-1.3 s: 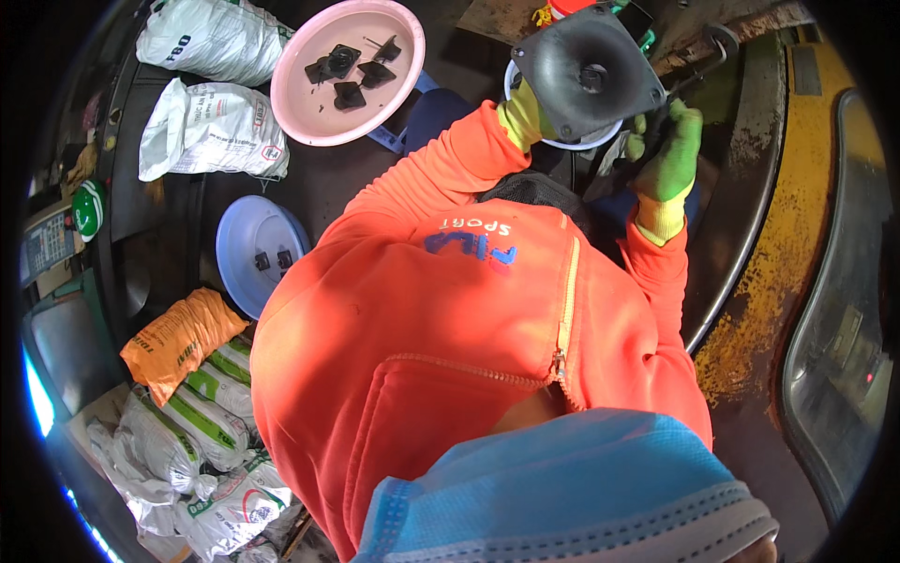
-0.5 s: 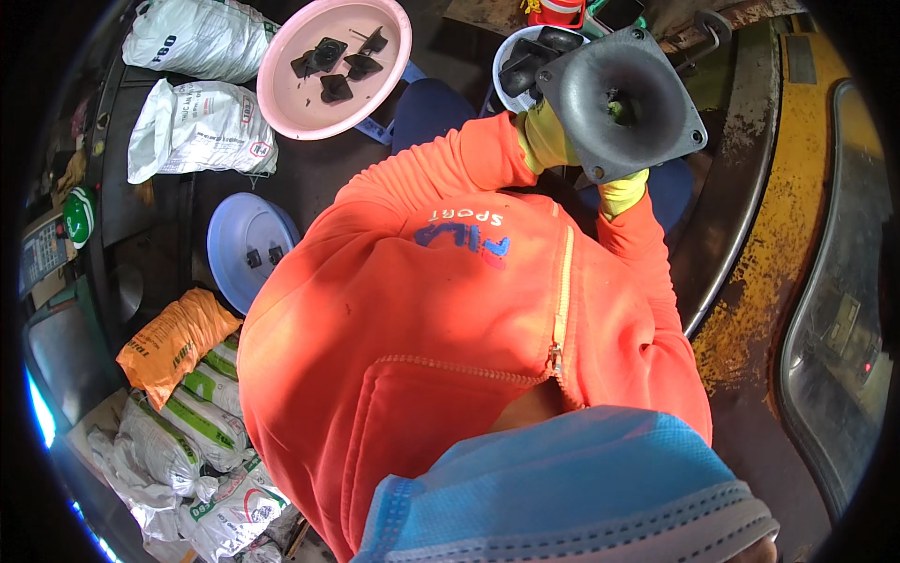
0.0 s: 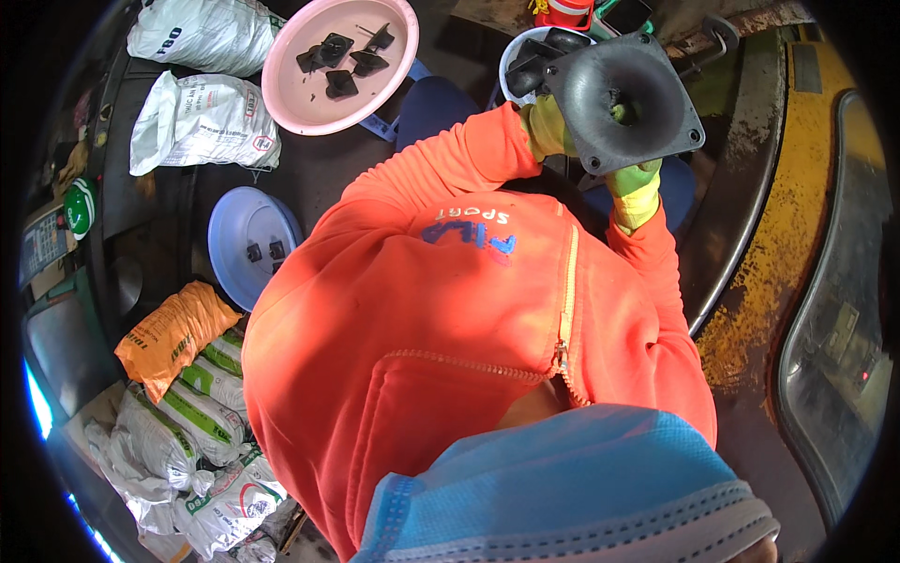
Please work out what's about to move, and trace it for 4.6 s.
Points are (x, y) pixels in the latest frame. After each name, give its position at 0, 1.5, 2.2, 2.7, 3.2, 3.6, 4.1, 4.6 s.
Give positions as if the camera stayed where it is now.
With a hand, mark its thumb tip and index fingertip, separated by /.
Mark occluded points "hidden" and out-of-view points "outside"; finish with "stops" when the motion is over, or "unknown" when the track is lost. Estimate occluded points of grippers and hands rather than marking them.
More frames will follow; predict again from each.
black plastic speaker horn: (623, 104) (633, 103) (615, 67) (645, 62) (641, 125) (620, 154) (638, 111) (623, 158)
left hand: (597, 143)/(621, 101) (625, 143)/(654, 95) (605, 93)/(632, 55) (647, 93)/(646, 51) (653, 158)/(667, 103) (608, 199)/(655, 171) (640, 153)/(677, 92) (611, 200)/(656, 176)
right hand: (598, 128)/(616, 101) (590, 148)/(615, 109) (662, 125)/(648, 100) (621, 109)/(611, 99) (588, 129)/(605, 97) (574, 176)/(583, 123) (601, 113)/(617, 82) (578, 172)/(591, 120)

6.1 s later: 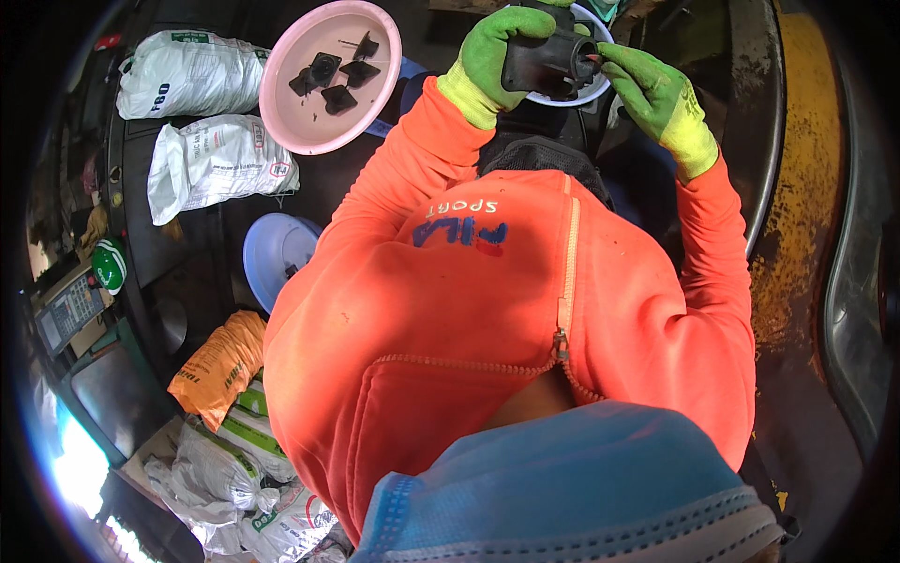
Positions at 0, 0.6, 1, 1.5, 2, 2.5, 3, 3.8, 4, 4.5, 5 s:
black plastic speaker horn: (548, 56) (612, 17) (625, 21) (618, 22) (665, 86) (622, 57) (605, 27) (589, 37) (596, 38) (346, 140) hidden
small trimming knife: (602, 61) (595, 59) (599, 82) (607, 77) (591, 64) (605, 50) (594, 52) (591, 85) (604, 90) hidden hidden
left hand: (540, 24)/(579, 5) (548, 37)/outside (563, 52)/outside (574, 62)/outside (545, 16)/(591, 11) (547, 21)/(586, 5) (537, 24)/outside (571, 64)/outside (570, 56)/outside (362, 110)/(370, 94) (304, 228)/(298, 220)
right hand: (609, 75)/(598, 46) (596, 65)/(581, 53) (601, 61)/(576, 70) (621, 51)/(581, 68) (600, 63)/(580, 30) (609, 61)/(599, 35) (596, 68)/(589, 40) (600, 69)/(570, 70) (615, 63)/(574, 74) (623, 53)/(608, 53) (619, 70)/(608, 69)

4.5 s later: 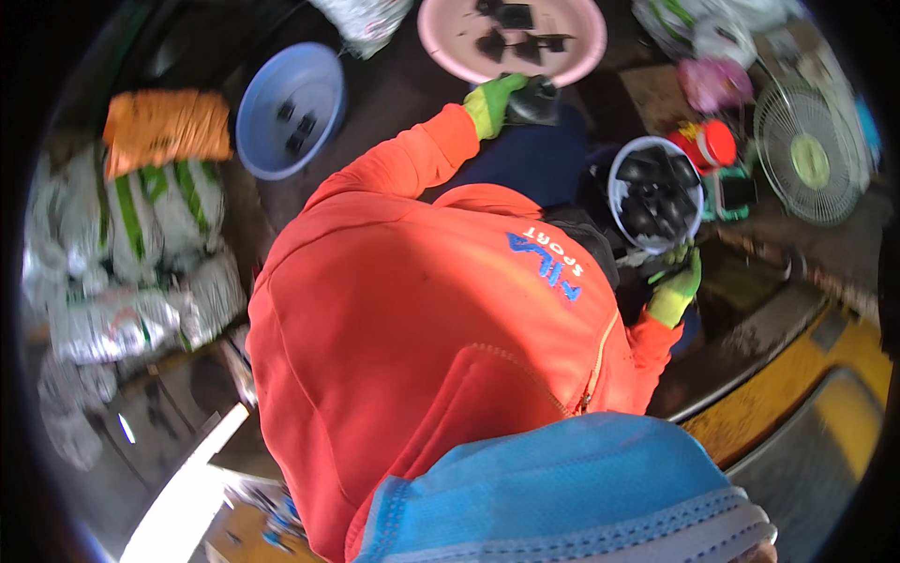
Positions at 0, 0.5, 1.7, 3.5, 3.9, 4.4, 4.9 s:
black plastic speaker horn: (532, 101) hidden (348, 86) stops
black plastic speaker horn: hidden hidden (700, 237) (692, 283) (710, 274) (695, 276) (688, 271)
left hand: (518, 79)/(532, 76) (351, 93)/(354, 82) (667, 225)/(686, 230) (673, 303)/(704, 300) (698, 301)/(733, 282) (678, 302)/(714, 291) (663, 297)/(698, 295)
right hand: (696, 251)/(688, 241) (681, 255)/(676, 248) (733, 259)/(729, 232) (652, 274)/(685, 249) (678, 256)/(713, 251) (649, 266)/(690, 246) (644, 270)/(672, 246)

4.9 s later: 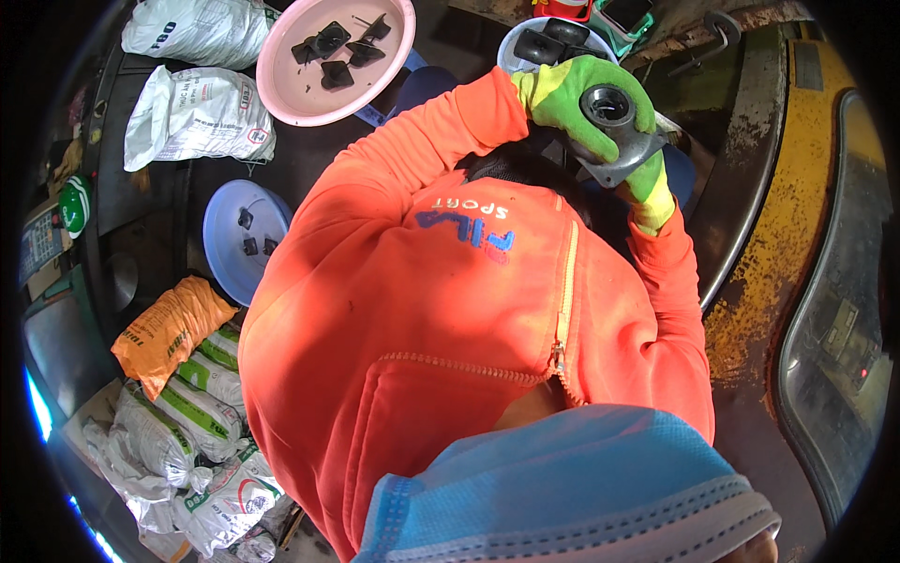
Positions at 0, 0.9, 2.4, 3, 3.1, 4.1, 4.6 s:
black plastic speaker horn: (612, 118) (550, 22) (527, 35) (574, 47) (571, 45) (571, 59) (579, 70)
bent metal tube: (714, 49) (714, 49) (725, 46) (598, 63) (621, 60) (671, 87) (601, 86)
left hand: (609, 162)/(641, 133) (590, 33)/(588, 3) (565, 54)/(554, 25) (565, 23)/(583, 18) (568, 27)/(584, 21) (600, 66)/(599, 34) (593, 67)/(595, 28)
right hand: (585, 148)/(595, 105) (663, 99)/(652, 81) (706, 60)/(704, 64) (604, 125)/(600, 109) (614, 124)/(613, 107) (639, 146)/(638, 122) (620, 145)/(618, 127)

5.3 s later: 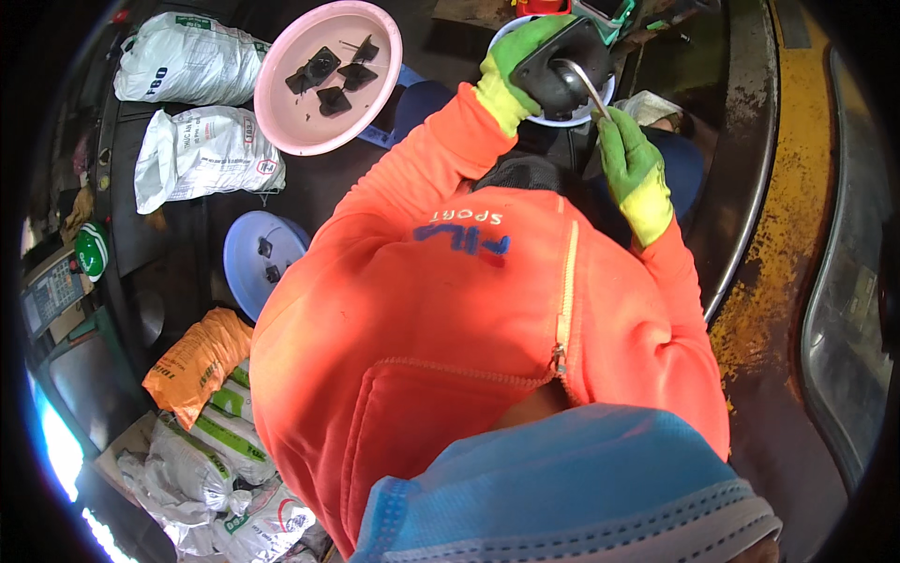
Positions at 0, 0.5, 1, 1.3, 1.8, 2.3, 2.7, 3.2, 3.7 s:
black plastic speaker horn: (561, 68) (553, 59) (563, 70) (561, 72) (469, 82) (473, 95) (496, 90) (579, 54) (594, 179)
small trimming knife: hidden hidden hidden hidden hidden hidden hidden (654, 61) (637, 112)
bent metal tube: (586, 82) (665, 88) (570, 93) (566, 97) (700, 18) (697, 16) hidden hidden hidden
left hand: (577, 61)/(573, 21) (577, 63)/(571, 21) (596, 80)/(595, 45) (593, 78)/(586, 45) (485, 90)/(480, 68) (495, 104)/(492, 79) (522, 108)/(519, 81) (560, 45)/(558, 9) (606, 199)/(630, 180)
right hand: (613, 134)/(606, 115) (631, 138)/(629, 108) (594, 142)/(590, 119) (594, 142)/(584, 124) (690, 36)/(686, 32) (680, 31)/(685, 31) (657, 1)/(672, 15) (634, 66)/(626, 45) (640, 145)/(642, 128)

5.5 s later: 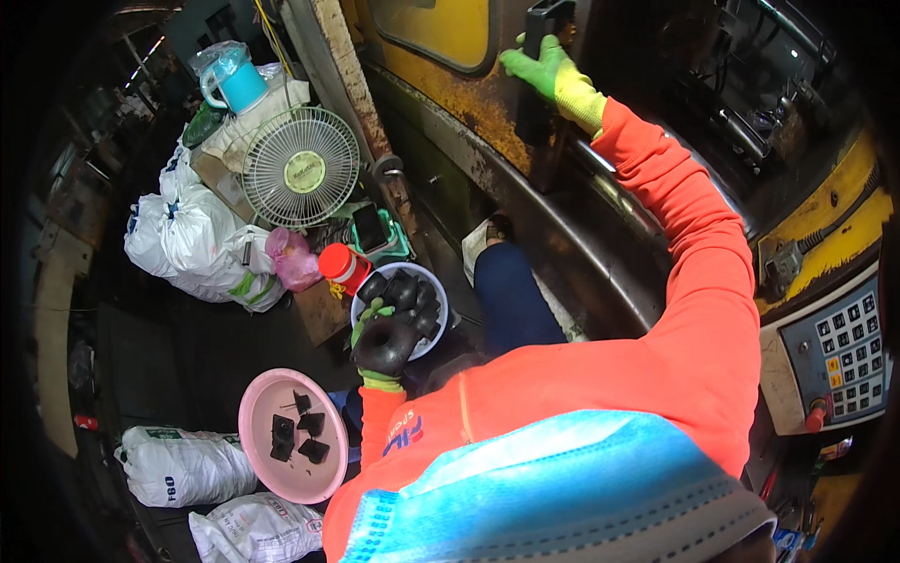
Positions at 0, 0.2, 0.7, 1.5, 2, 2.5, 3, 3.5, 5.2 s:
black plastic speaker horn: (384, 343) (375, 358) (385, 341) (414, 331) (454, 316) (337, 462) (317, 444) (406, 372) (388, 369)
black plastic speaker horn with sprue: hidden hidden hidden (737, 58) (414, 258) (304, 472) (288, 459) (272, 444) (272, 444)
small trimming knife: hidden hidden hidden hidden (402, 274) hidden hidden hidden (343, 359)
yellow sliding machine door with window: (450, 56) (445, 49) (445, 49) (445, 49) (445, 49) (433, 24) (425, 31) (444, 36) (544, 60)
left hand: (376, 315)/(386, 303) (361, 325)/(373, 314) (350, 322)/(364, 310) (402, 304)/(412, 301) (454, 288)/(447, 263) (320, 445)/(299, 448) (308, 439)/(297, 445) (394, 355)/(400, 345) (393, 357)/(388, 341)
right hand: (504, 58)/(522, 49) (566, 17)/(561, 17) (720, 56)/(720, 57) (738, 54)/(740, 59) (468, 235)/(435, 244) (444, 76)/(455, 56) (474, 90)/(482, 74) (497, 59)/(516, 43) (632, 96)/(647, 70)

